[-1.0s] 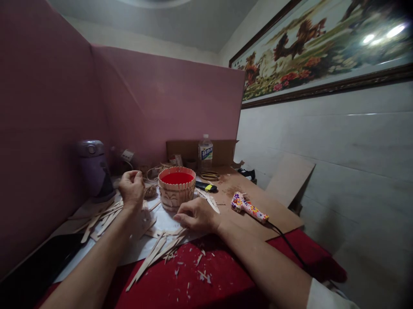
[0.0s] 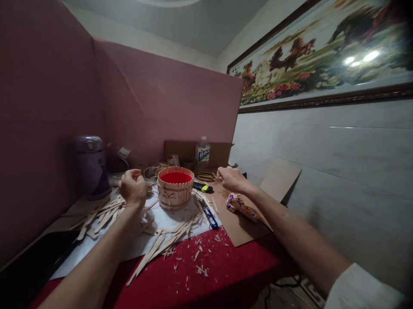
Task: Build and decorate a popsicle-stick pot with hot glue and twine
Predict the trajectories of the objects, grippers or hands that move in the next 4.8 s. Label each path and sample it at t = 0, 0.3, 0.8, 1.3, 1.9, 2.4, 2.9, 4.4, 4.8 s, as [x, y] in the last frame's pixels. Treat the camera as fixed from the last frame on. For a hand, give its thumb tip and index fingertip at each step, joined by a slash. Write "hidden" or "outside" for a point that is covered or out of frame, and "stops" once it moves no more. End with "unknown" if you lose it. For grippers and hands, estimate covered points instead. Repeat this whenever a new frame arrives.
popsicle-stick pot with red interior: [176, 188] [176, 188] [176, 188] [176, 188] [174, 186] [181, 182] [183, 191] [183, 176] [180, 186]
ball of jute twine: [148, 191] [148, 191] [145, 188] [124, 175] [123, 158] [129, 172] [138, 177] hidden hidden
length of jute twine: hidden hidden hidden hidden [143, 180] [160, 181] [166, 202] [163, 244] [164, 236]
left hand: [140, 178]/[142, 171] [136, 176]/[137, 172] [147, 189]/[150, 182] [132, 175]/[125, 168] [125, 152]/[132, 149] [138, 170]/[136, 167] [143, 177]/[142, 170] [169, 177]/[174, 180] [167, 185]/[177, 184]
right hand: [223, 179]/[218, 178] [218, 184]/[214, 186] [195, 179]/[193, 181] [195, 186]/[190, 186] [145, 179]/[145, 187] [172, 186]/[172, 188] [181, 212]/[178, 209] [185, 267]/[166, 267] [177, 243]/[166, 246]

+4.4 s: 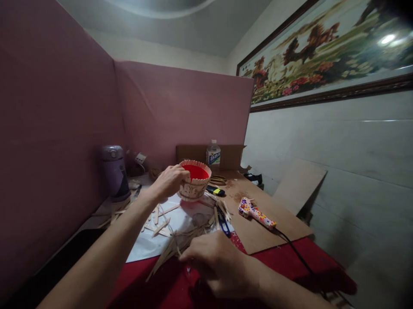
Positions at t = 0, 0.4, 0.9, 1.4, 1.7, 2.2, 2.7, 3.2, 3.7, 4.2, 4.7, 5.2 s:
popsicle-stick pot with red interior: [194, 180] [192, 190] [192, 190] [192, 190] [192, 190] [191, 188] [194, 192] [192, 193] [192, 193] [194, 189] stops
length of jute twine: [177, 245] [178, 238] [205, 201] [212, 196] [213, 200] [164, 188] [160, 190] [160, 189] [166, 190] [188, 203] [197, 209] [196, 208]
left hand: [181, 180]/[186, 184] [180, 189]/[189, 188] [164, 186]/[162, 189] [165, 187]/[169, 188] [213, 223]/[215, 212] [165, 187]/[168, 197] [164, 188]/[167, 199] [163, 188]/[166, 200] [168, 189]/[171, 197] [190, 209]/[188, 216] [195, 215]/[193, 218] [190, 211]/[192, 212]
right hand: [198, 268]/[180, 267] [189, 245]/[180, 247] [214, 205]/[216, 214] [216, 200]/[222, 210] [213, 197]/[217, 209] [207, 187]/[201, 175] [193, 184]/[193, 179] [187, 183]/[186, 182] [189, 181]/[187, 183] [197, 215]/[186, 207] [202, 210]/[201, 214] [201, 209]/[201, 212]

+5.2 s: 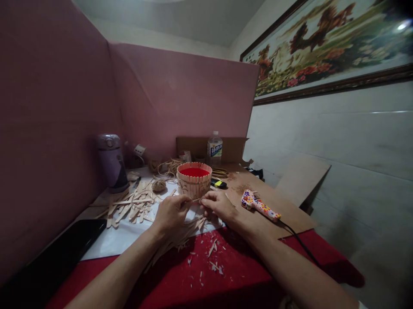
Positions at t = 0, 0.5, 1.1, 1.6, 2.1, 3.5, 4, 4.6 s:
left hand: [190, 202]/[192, 204] [195, 205]/[197, 208] [196, 203]/[196, 207] [192, 201]/[193, 205] [184, 185]/[187, 191] [198, 203]/[195, 207] stops
right hand: [201, 201]/[202, 203] [198, 205]/[197, 208] [201, 199]/[199, 204] [214, 192]/[211, 197] [205, 200]/[204, 201] [200, 197]/[199, 199] [200, 202]/[197, 205] [200, 197]/[205, 207]

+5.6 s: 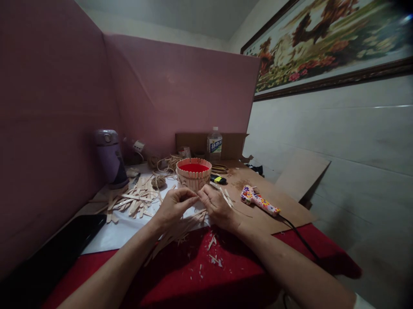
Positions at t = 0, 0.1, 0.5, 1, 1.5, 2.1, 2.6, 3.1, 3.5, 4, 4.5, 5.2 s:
length of jute twine: [199, 197] [199, 197] [198, 194] [200, 195] [199, 193] [201, 197] [197, 194] [198, 193] [194, 191] [193, 195] [196, 192] [192, 189]
left hand: [199, 199]/[199, 201] [200, 200]/[200, 202] [199, 196]/[198, 201] [200, 198]/[199, 202] [199, 195]/[196, 202] [201, 202]/[202, 202] [200, 195]/[198, 201] [195, 195]/[194, 199] [179, 192]/[181, 193] [178, 189]/[180, 188] [179, 188]/[182, 189] [180, 185]/[183, 187]
right hand: [200, 192]/[204, 201] [199, 191]/[206, 202] [200, 189]/[200, 196] [203, 184]/[208, 201] [200, 190]/[202, 196] [201, 186]/[207, 203] [197, 193]/[199, 190] [207, 181]/[212, 195] [205, 184]/[208, 189] [206, 188]/[206, 191] [209, 190]/[205, 191] [206, 187]/[201, 189]

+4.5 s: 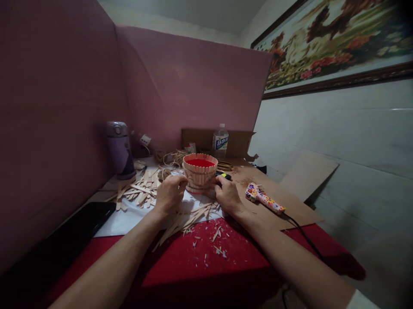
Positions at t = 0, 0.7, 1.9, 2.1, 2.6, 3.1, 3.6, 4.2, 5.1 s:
right hand: [214, 185]/[210, 185] [211, 182]/[207, 183] [208, 176]/[207, 179] [207, 176]/[207, 179] [207, 177]/[207, 179] [208, 176]/[207, 179] [208, 177]/[208, 179] [209, 176]/[210, 179] [211, 183]/[212, 187]

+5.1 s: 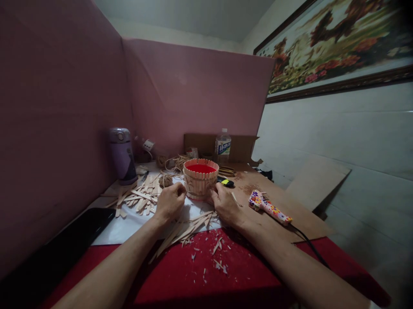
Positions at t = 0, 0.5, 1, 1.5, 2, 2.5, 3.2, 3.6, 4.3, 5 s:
left hand: [182, 191]/[185, 195] [181, 192]/[184, 195] [184, 195]/[185, 197] [208, 200]/[207, 202] [207, 197]/[203, 203] [205, 197]/[203, 202] [202, 192]/[200, 200] [189, 192]/[187, 195] [175, 192]/[181, 189] [205, 196]/[204, 200]
right hand: [212, 190]/[213, 195] [201, 205]/[201, 205] [199, 206]/[200, 206] [205, 196]/[204, 199] [205, 195]/[203, 196] [205, 196]/[203, 198] [206, 193]/[205, 197] [214, 185]/[212, 189] [215, 186]/[213, 189] [206, 193]/[206, 198]

